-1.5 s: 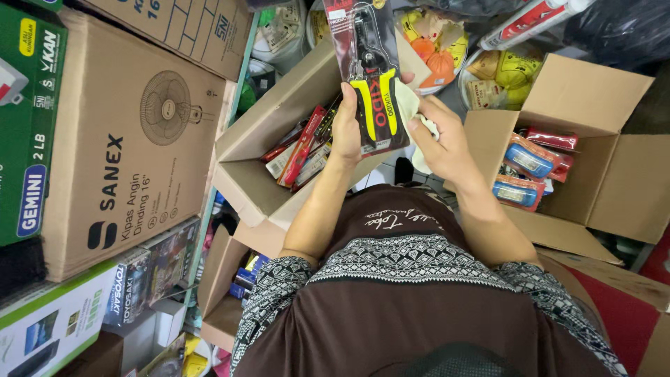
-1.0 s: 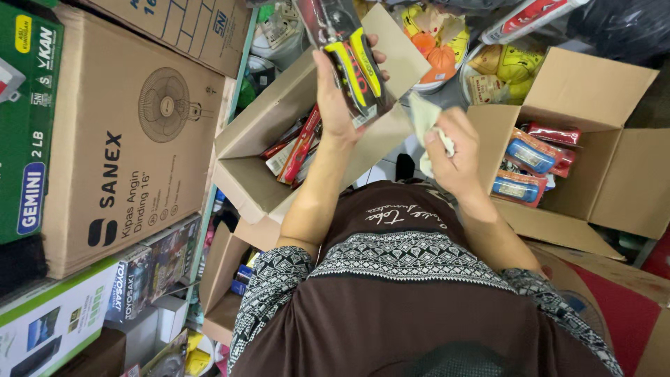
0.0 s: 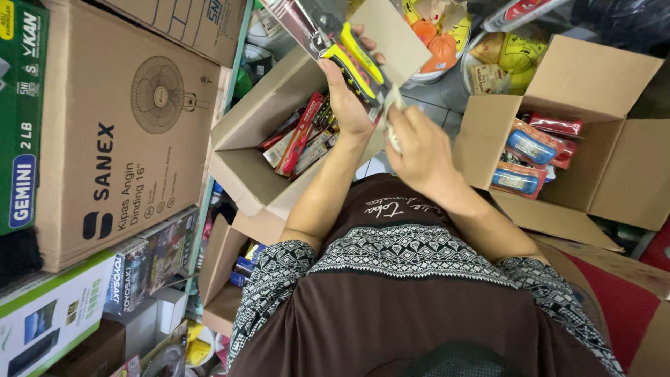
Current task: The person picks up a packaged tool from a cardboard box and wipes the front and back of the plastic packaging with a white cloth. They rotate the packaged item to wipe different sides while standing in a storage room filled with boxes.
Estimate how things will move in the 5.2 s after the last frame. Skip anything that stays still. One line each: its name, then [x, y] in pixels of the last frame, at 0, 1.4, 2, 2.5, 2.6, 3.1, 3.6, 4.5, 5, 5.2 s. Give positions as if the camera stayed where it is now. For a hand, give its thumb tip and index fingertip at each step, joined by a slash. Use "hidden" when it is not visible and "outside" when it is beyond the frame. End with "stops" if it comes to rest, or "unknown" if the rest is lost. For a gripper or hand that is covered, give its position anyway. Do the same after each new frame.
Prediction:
white cloth: [394, 117] [607, 84] outside outside outside outside outside [434, 40] [393, 41] [383, 41]
packaged yellow-handled pliers: [333, 44] outside outside outside outside outside outside hidden hidden hidden
left hand: [318, 64]/[346, 26] [608, 51]/outside outside outside outside outside outside [404, 75]/[408, 46] [343, 107]/[336, 89] [347, 102]/[339, 86]
right hand: [388, 135]/[390, 106] [594, 55]/[627, 25] outside outside outside outside outside [446, 30]/[448, 26] [394, 34]/[409, 39] [382, 35]/[390, 33]

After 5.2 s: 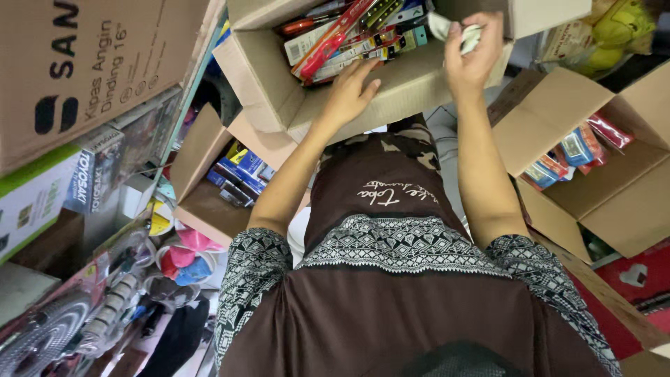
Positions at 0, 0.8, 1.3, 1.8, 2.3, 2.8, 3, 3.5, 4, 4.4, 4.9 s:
white cloth: [454, 32] [478, 9] [502, 36] [475, 86] [474, 123] [495, 96] [525, 103] [588, 48] [556, 43] [499, 124] [523, 113]
packaged yellow-handled pliers: hidden outside outside [472, 12] [453, 65] [477, 77] [479, 86] [498, 125] [472, 86] [500, 66] [529, 81]
left hand: [378, 83]/[375, 58] [396, 9]/[393, 12] [389, 21]/[386, 9] [414, 76]/[412, 48] [416, 76]/[497, 76] [457, 81]/[495, 48] [472, 100]/[505, 45] [482, 121]/[529, 123] [480, 76]/[513, 64] [500, 90]/[529, 37] [509, 130]/[544, 54]
right hand: [456, 24]/[469, 25] [490, 1]/outside [526, 19]/[529, 19] [467, 85]/[478, 51] [451, 120]/[461, 93] [506, 111]/[521, 93] [529, 100]/[554, 85] [620, 66]/[636, 48] [504, 118]/[553, 75] [513, 142]/[516, 122] [517, 120]/[527, 91]

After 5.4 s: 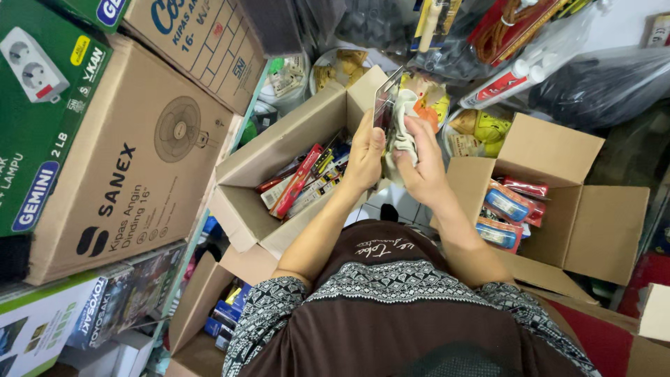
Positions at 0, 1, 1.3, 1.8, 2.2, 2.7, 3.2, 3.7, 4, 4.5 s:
white cloth: [403, 124] [383, 113] [378, 164] [396, 127] [421, 148] [396, 167] [371, 125] [388, 131] [366, 157] [373, 136]
packaged yellow-handled pliers: [385, 117] [371, 101] [370, 115] [366, 105] [339, 104] [336, 104] [344, 93] [337, 105] [341, 98] [329, 103]
left hand: [379, 129]/[394, 110] [371, 106]/[373, 82] [359, 101]/[383, 98] [343, 103]/[383, 90] [298, 96]/[350, 75] [296, 102]/[350, 75] [329, 92]/[358, 81] [294, 94]/[342, 71] [295, 93]/[348, 72] [289, 91]/[338, 73]
right hand: [400, 151]/[403, 119] [384, 151]/[373, 114] [388, 162]/[374, 136] [384, 159]/[381, 121] [435, 143]/[436, 131] [402, 177]/[394, 160] [375, 168]/[362, 147] [409, 159]/[408, 135] [389, 178]/[378, 156] [386, 175]/[372, 154]

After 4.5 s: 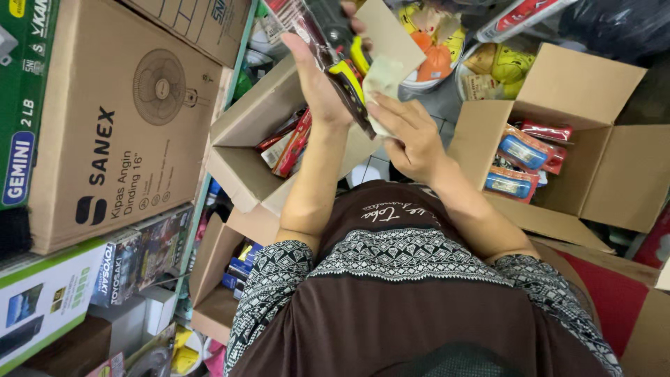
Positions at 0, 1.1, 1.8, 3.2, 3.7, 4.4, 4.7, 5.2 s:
white cloth: [382, 89] [420, 145] [423, 156] outside outside outside outside outside
packaged yellow-handled pliers: [330, 50] [330, 47] [429, 54] outside outside outside stops
left hand: [283, 37]/[339, 11] [279, 45]/[325, 1] [370, 11]/[447, 12] outside outside outside outside outside
right hand: [397, 136]/[381, 111] [440, 141]/[437, 124] [453, 123]/[443, 104] outside outside outside outside outside

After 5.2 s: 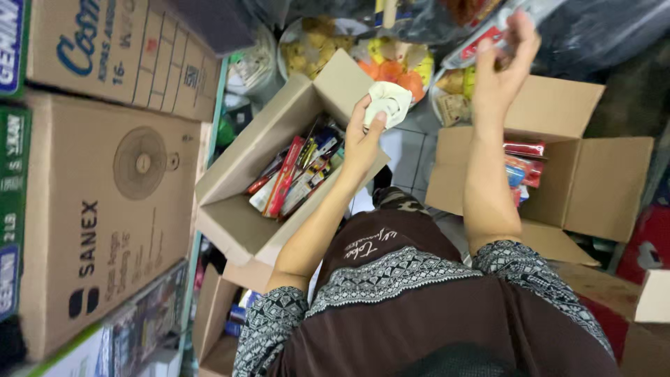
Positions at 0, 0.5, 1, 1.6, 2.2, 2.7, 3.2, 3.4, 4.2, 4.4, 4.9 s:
white cloth: [387, 104] [466, 50] [491, 36] [457, 69] [300, 184] [279, 170] [274, 164] [275, 161] [299, 149] [326, 150] [312, 175]
packaged yellow-handled pliers: hidden hidden hidden hidden hidden hidden hidden hidden [256, 161] [226, 178] [237, 185]
left hand: [381, 115]/[377, 96] [460, 72]/[459, 41] [481, 53]/[508, 17] [459, 78]/[484, 43] [301, 197]/[283, 165] [277, 199]/[270, 185] [273, 175]/[267, 164] [271, 169]/[267, 162] [247, 184]/[240, 172] [228, 215]/[223, 189] [211, 210]/[259, 182]
right hand: [484, 44]/[518, 15] [523, 19]/outside outside [496, 45]/[559, 14] [307, 188]/[301, 166] [280, 168]/[279, 160] [274, 161]/[274, 152] [275, 159]/[275, 150] [306, 145]/[304, 135] [332, 143]/[329, 134] [320, 174]/[318, 148]

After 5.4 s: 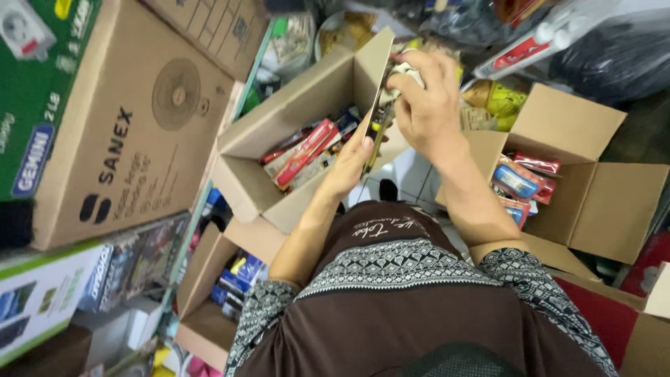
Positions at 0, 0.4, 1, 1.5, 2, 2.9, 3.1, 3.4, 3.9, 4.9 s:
white cloth: [403, 80] [414, 107] [430, 117] [415, 111] [429, 104] [453, 72] [411, 84] [413, 78] [375, 139] [389, 137]
packaged yellow-handled pliers: [380, 110] [403, 95] [398, 119] [412, 84] [415, 83] [401, 80] [396, 77] [391, 80] [359, 52] [367, 59]
left hand: [371, 138]/[377, 109] [386, 145]/[390, 110] [375, 158]/[385, 126] [395, 127]/[401, 95] [400, 127]/[404, 94] [369, 121]/[403, 108] [369, 109]/[395, 104] [376, 103]/[396, 92] [346, 82]/[375, 62] [352, 85]/[385, 59]
right hand: [404, 95]/[393, 83] [411, 106]/[403, 101] [421, 116]/[430, 105] [411, 123]/[411, 105] [438, 107]/[438, 91] [463, 75]/[463, 55] [417, 91]/[417, 66] [414, 99]/[406, 62] [390, 147]/[377, 126] [390, 143]/[389, 127]

